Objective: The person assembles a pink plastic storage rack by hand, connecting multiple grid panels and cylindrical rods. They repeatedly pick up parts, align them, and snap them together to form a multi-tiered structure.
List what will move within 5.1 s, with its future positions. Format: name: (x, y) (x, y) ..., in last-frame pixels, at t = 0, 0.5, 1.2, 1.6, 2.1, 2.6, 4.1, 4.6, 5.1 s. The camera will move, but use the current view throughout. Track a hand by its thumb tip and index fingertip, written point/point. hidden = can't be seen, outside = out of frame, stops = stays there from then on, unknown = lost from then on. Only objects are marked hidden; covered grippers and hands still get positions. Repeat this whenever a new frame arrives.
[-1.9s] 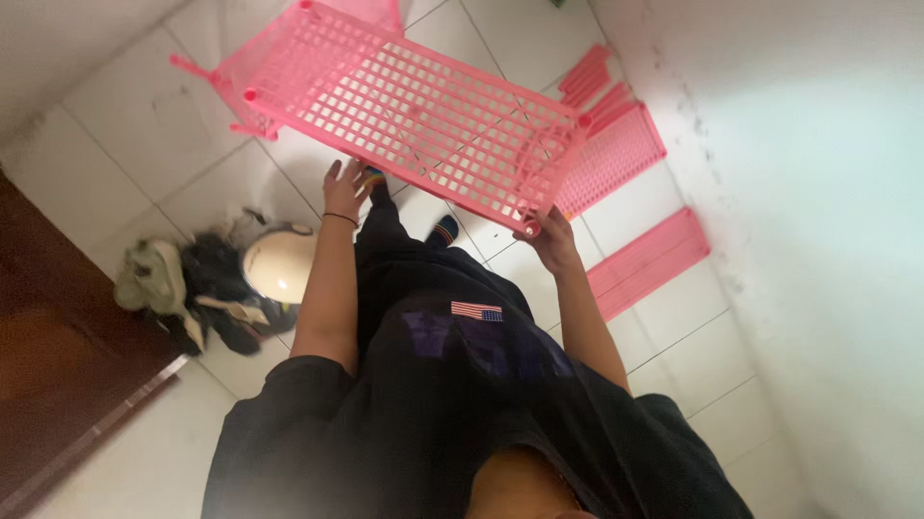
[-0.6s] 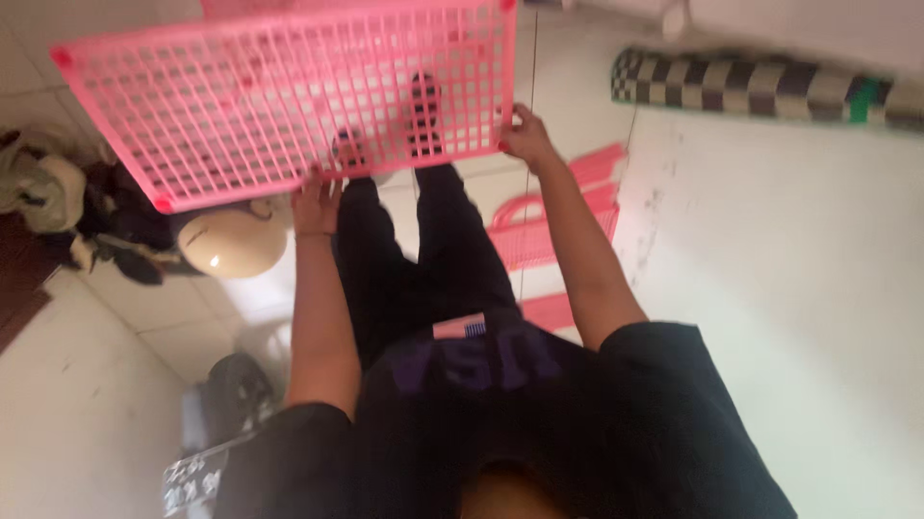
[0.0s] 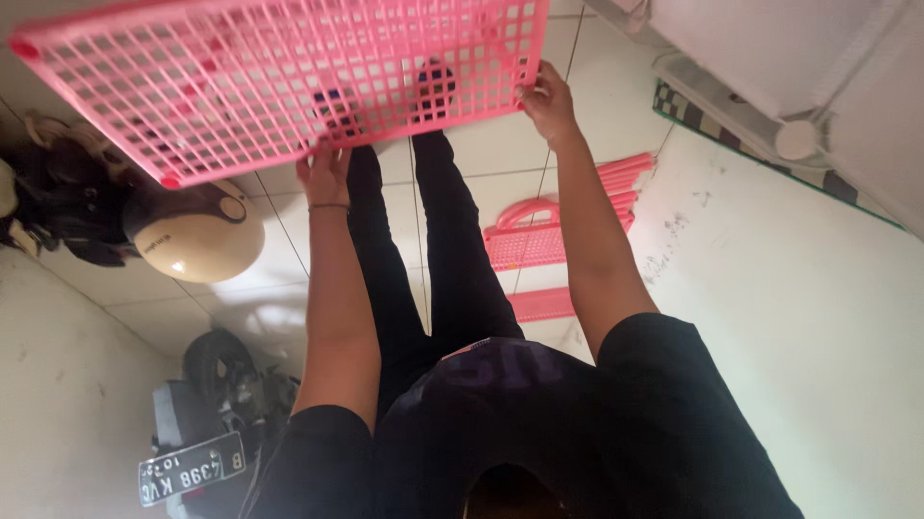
pink plastic grid shelf panel: (303, 75) (313, 60) (326, 59) (328, 57) (331, 54) (331, 57) (359, 27) (430, 139) (611, 268)
left hand: (326, 142)/(315, 139) (323, 114)/(312, 111) (330, 104)/(323, 105) (333, 102)/(327, 104) (331, 100)/(327, 102) (331, 102)/(329, 103) (319, 96)/(309, 104) (311, 212)/(301, 201) (495, 207)/(484, 188)
right hand: (518, 91)/(523, 64) (520, 65)/(527, 46) (523, 62)/(533, 43) (524, 60)/(534, 41) (535, 77)/(538, 62) (533, 72)/(538, 59) (505, 44)/(539, 29) (464, 138)/(481, 121) (544, 212)/(545, 201)

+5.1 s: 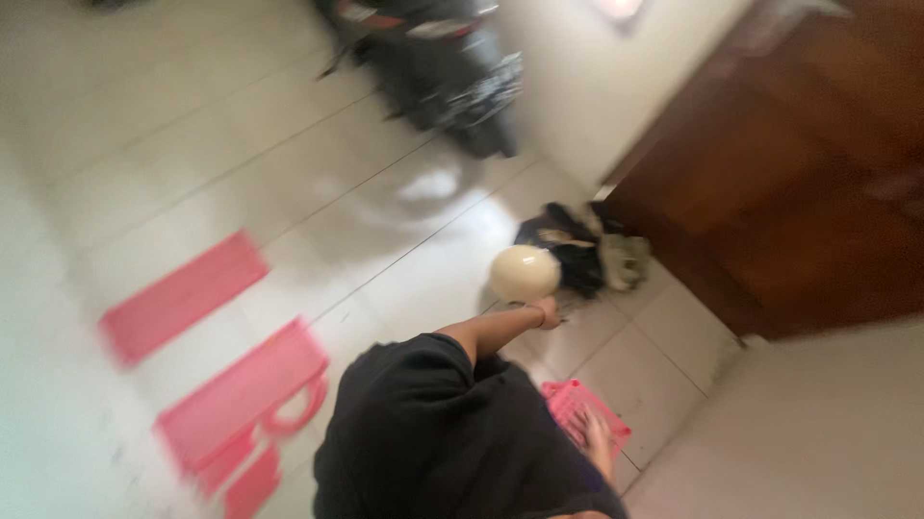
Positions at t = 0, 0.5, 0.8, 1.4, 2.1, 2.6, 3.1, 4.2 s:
pink plastic grid shelf panel: (585, 422) (599, 233) (579, 163) (585, 167) (586, 143) (587, 136) (589, 136) (583, 129)
pink rack base with upright rods: (578, 255) (578, 255) (578, 255) (578, 255) (521, 83) stops
left hand: (563, 328)/(559, 314) (497, 202)/(493, 190) (450, 172)/(446, 166) (482, 123)/(491, 125) (504, 137)/(507, 137) (507, 133)/(500, 121) stops
right hand: (587, 357)/(584, 354) (533, 219)/(529, 217) (524, 179)/(525, 178) (514, 162)/(515, 160) (507, 146)/(520, 123) (511, 137)/(507, 110) (514, 135)/(509, 116) (511, 129)/(511, 114)

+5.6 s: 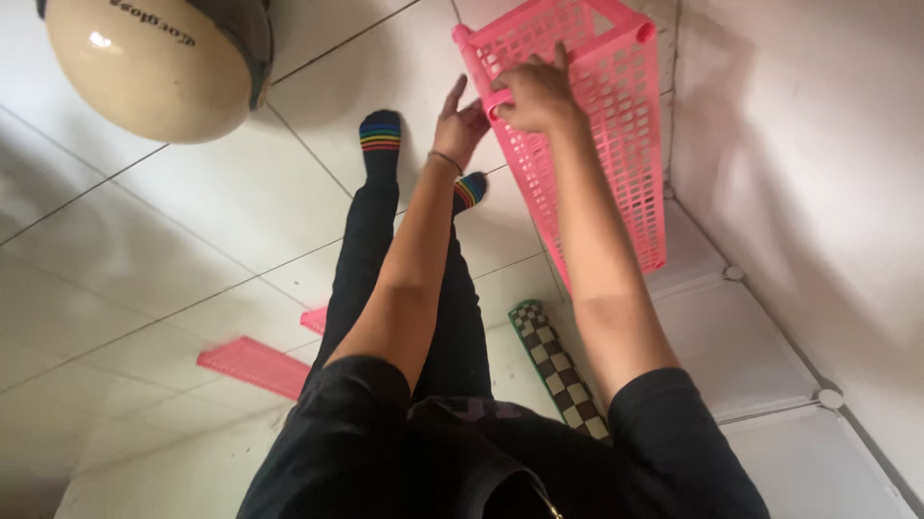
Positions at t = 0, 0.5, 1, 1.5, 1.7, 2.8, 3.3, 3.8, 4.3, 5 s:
pink plastic grid shelf panel: (603, 156) (638, 217) outside outside outside outside outside outside outside outside
pink rack base with upright rods: (557, 115) (582, 145) outside outside outside outside outside outside outside outside
left hand: (482, 114)/(469, 78) (537, 163)/(552, 151) outside outside outside outside outside outside outside outside
right hand: (497, 116)/(496, 91) (556, 194)/(546, 175) outside outside outside outside outside outside outside outside

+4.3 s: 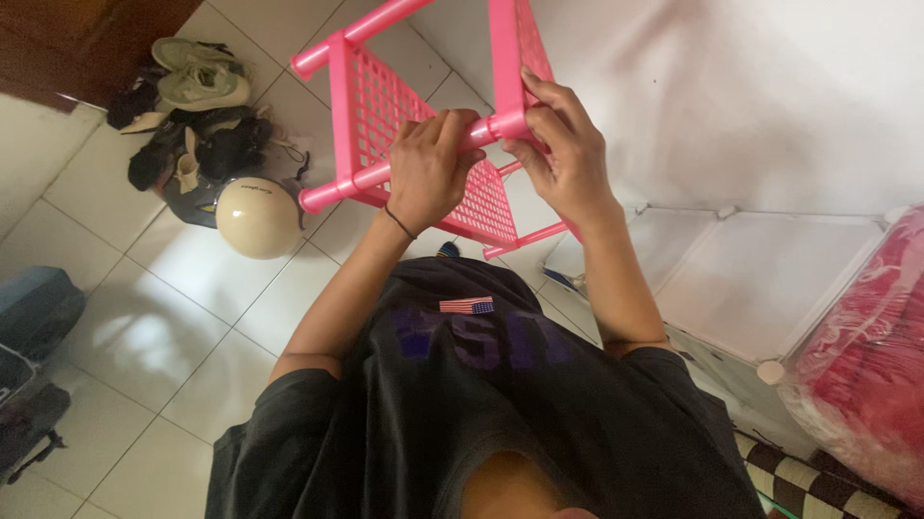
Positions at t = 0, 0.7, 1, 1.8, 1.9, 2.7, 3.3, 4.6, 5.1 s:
pink plastic grid shelf panel: (531, 87) (545, 153) (543, 162) (535, 160) (530, 161) (526, 178) (525, 196) (512, 102) (516, 75)
pink rack base with upright rods: (411, 151) (414, 145) (416, 145) (378, 139) (374, 142) (385, 158) (374, 176) hidden (392, 165)
left hand: (483, 155)/(474, 121) (483, 209)/(484, 182) (485, 235)/(488, 205) (493, 85)/(484, 56) (490, 88)/(482, 57) (489, 109)/(474, 81) (490, 116)/(482, 87) unknown
right hand: (499, 144)/(524, 127) (532, 16)/(527, 27) (521, 51)/(521, 54) (556, 52)/(539, 46) (552, 51)/(537, 49) (545, 77)/(532, 76) (558, 55)/(503, 45) (479, 208)/(508, 147) (534, 97)/(543, 52)

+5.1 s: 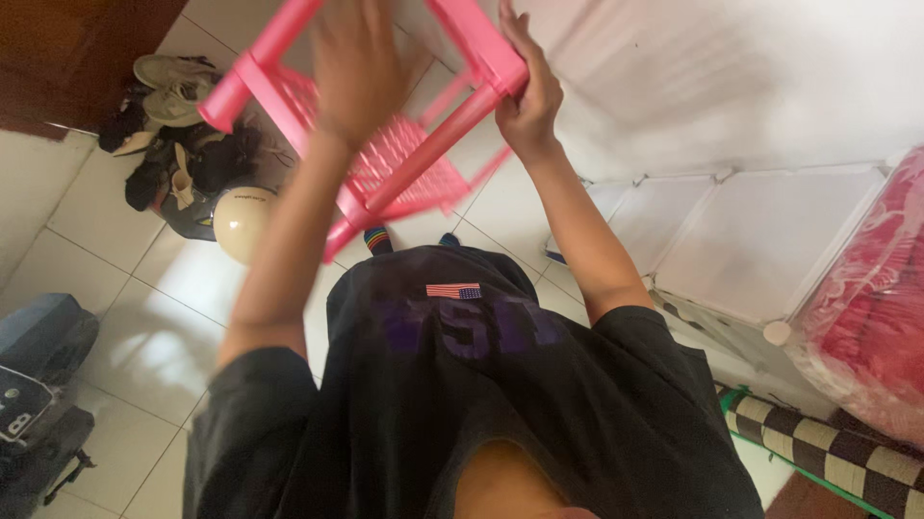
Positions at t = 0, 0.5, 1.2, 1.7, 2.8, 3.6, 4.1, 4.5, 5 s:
pink plastic grid shelf panel: (484, 50) (483, 68) (522, 80) (530, 91) (476, 92) (473, 83) (507, 47) (504, 68) (505, 94)
pink rack base with upright rods: (368, 156) (371, 161) (376, 126) (358, 99) (415, 158) (471, 166) (418, 118) (454, 170) (452, 206)
left hand: (444, 79)/(400, 19) (468, 126)/(436, 121) (479, 126)/(454, 118) (482, 152)/(462, 132) (308, 86)/(311, 86) (336, 121)/(307, 101) (475, 146)/(459, 93) (464, 98)/(435, 67) (477, 107)/(454, 91)
right hand: (505, 72)/(507, 23) (487, 102)/(483, 36) (536, 61)/(513, 18) (512, 95)/(479, 94) (688, 184)/(651, 173) (602, 129)/(585, 134) (498, 54)/(477, 79) (491, 51)/(457, 56) (496, 105)/(487, 42)

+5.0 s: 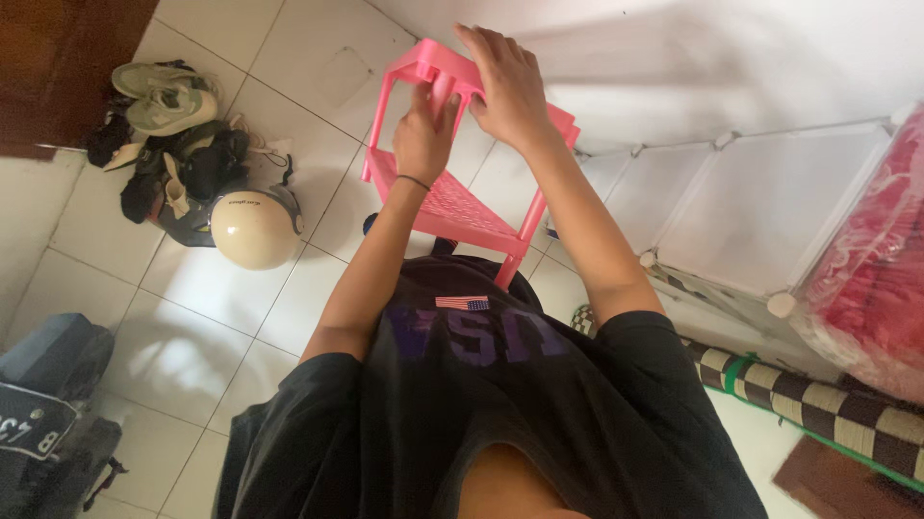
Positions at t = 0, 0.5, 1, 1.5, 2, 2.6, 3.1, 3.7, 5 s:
pink plastic grid shelf panel: (484, 84) (502, 50) (503, 51) (502, 55) (513, 43) (493, 49) (494, 22) (450, 25) (444, 25)
pink rack base with upright rods: (440, 202) (443, 176) (443, 175) (437, 175) (443, 173) (430, 171) (453, 155) (406, 144) (409, 172)
left hand: (457, 98)/(432, 82) (451, 98)/(431, 77) (443, 95)/(426, 75) (452, 99)/(434, 76) (480, 111)/(460, 82) (481, 123)/(456, 81) (421, 83)/(414, 65) (359, 44)/(361, 35) (483, 114)/(473, 79)
right hand: (476, 95)/(459, 31) (487, 54)/outside (495, 65)/(469, 15) (505, 74)/(464, 15) (462, 1)/(471, 12) (464, 39)/(458, 82) unknown

